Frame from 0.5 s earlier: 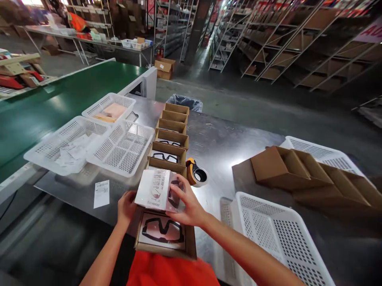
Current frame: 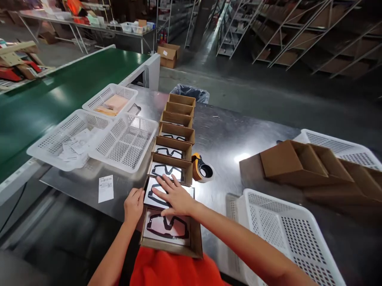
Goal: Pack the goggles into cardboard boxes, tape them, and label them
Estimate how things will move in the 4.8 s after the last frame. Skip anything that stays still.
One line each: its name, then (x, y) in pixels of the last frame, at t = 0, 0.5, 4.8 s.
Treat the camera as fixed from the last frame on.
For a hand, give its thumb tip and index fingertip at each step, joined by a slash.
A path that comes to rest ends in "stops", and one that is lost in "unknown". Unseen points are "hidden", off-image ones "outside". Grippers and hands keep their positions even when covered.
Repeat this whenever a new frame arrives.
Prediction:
small cardboard box: (171, 233) (171, 233) (162, 232)
left hand: (142, 191)/(146, 190) (142, 191)/(146, 191) (139, 220)/(140, 212)
right hand: (160, 213)/(151, 188) (163, 201)/(153, 197) (191, 239)/(187, 215)

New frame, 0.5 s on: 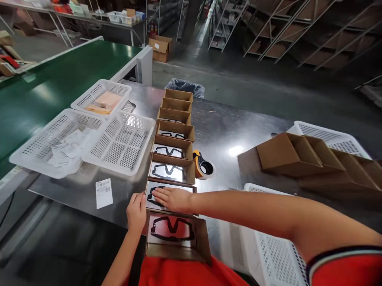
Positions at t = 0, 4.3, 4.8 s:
small cardboard box: (177, 237) (168, 238) (173, 240)
left hand: (144, 196)/(148, 194) (143, 227)/(143, 217) (157, 227)/(152, 211)
right hand: (167, 203)/(155, 200) (200, 243)/(193, 216) (189, 242)/(194, 220)

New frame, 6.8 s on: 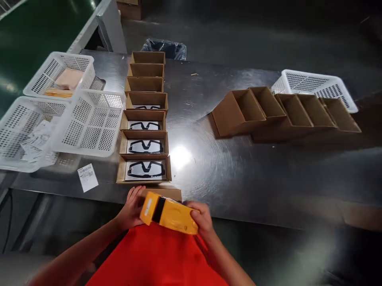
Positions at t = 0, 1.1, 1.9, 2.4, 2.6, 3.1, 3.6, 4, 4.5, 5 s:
small cardboard box: (161, 199) (157, 199) (157, 199) (157, 199) (157, 199) (157, 199) (157, 199) (157, 199) (157, 200) (154, 203)
yellow tape dispenser: (169, 214) (166, 211) (168, 212) (170, 213) (171, 211) (170, 212) (170, 213) (155, 208) (157, 207) (154, 208)
left hand: (149, 219)/(152, 196) (135, 199)/(139, 205) (139, 194)/(144, 200) (154, 200)/(151, 201) (153, 200)/(152, 200) (144, 217)/(145, 207) (120, 200)/(117, 189) (124, 194)/(122, 184) (135, 199)/(134, 188) (144, 219)/(136, 192)
right hand: (197, 212)/(190, 219) (181, 206)/(184, 215) (183, 206)/(185, 215) stops

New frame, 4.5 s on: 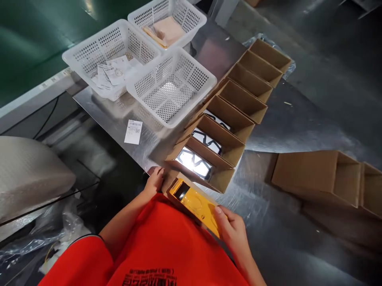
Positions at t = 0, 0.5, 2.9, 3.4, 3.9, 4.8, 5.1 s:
packaged goggles: (195, 163) (195, 163) (195, 163) (190, 178) (180, 179) hidden hidden
small cardboard box: (188, 195) (183, 196) (267, 225) stops
small cardboard box: (201, 166) (201, 166) (201, 166) (191, 179) (181, 182) (178, 184) (173, 182)
yellow tape dispenser: (195, 204) (196, 204) hidden (249, 208) (226, 191) (225, 199) (219, 196)
left hand: (163, 177)/(166, 167) (162, 199)/(167, 172) (231, 244)/(239, 250) (194, 202)/(192, 202) (176, 178)/(178, 144) (175, 176)/(175, 169) (171, 178)/(173, 154)

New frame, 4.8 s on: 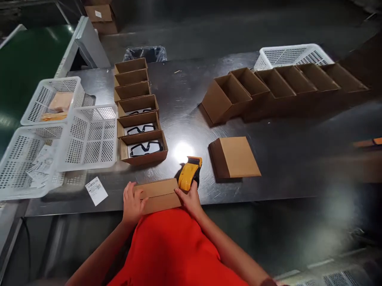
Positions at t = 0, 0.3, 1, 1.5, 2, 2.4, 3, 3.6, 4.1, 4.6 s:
small cardboard box: (157, 196) (152, 199) (157, 198) (157, 194) (157, 192) (157, 192) (156, 194) (154, 196) (152, 195) (175, 196)
yellow tape dispenser: (189, 174) (184, 177) (176, 191) (161, 201) (152, 202) (144, 203) (146, 203) (184, 196) (190, 191) (228, 169)
left hand: (145, 196)/(142, 191) (141, 201)/(129, 183) (145, 213)/(146, 194) (129, 194)/(139, 192) (121, 193)/(123, 201) (128, 191)/(130, 197) (143, 210)/(138, 193) (140, 211)/(139, 183) (169, 207)/(168, 181) (179, 221)/(185, 196)
right hand: (175, 188)/(185, 181) (172, 190)/(182, 185) (187, 194)/(188, 203) (170, 195)/(175, 202) (155, 197)/(169, 203) (143, 196)/(159, 201) (145, 196)/(161, 202) (187, 191)/(200, 200) (185, 184)/(193, 188) (216, 170)/(221, 175)

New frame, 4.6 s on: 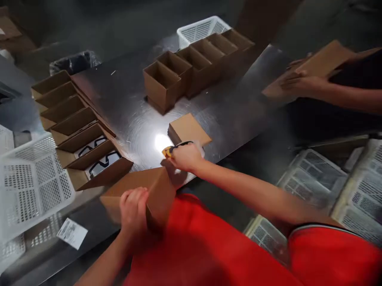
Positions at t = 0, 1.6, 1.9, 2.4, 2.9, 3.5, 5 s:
small cardboard box: (140, 199) (169, 147) stops
small cardboard box: (100, 168) hidden (126, 212) (122, 213) (125, 212) (127, 210) (130, 206)
yellow tape dispenser: (178, 151) hidden (144, 170) (142, 175) (146, 175) (105, 221) (106, 225)
left hand: (155, 218)/(150, 194) (86, 238)/(84, 222) (114, 219)/(85, 204) (116, 236)/(110, 219) (122, 231)/(109, 210) (122, 234)/(114, 215) (113, 218)/(115, 216)

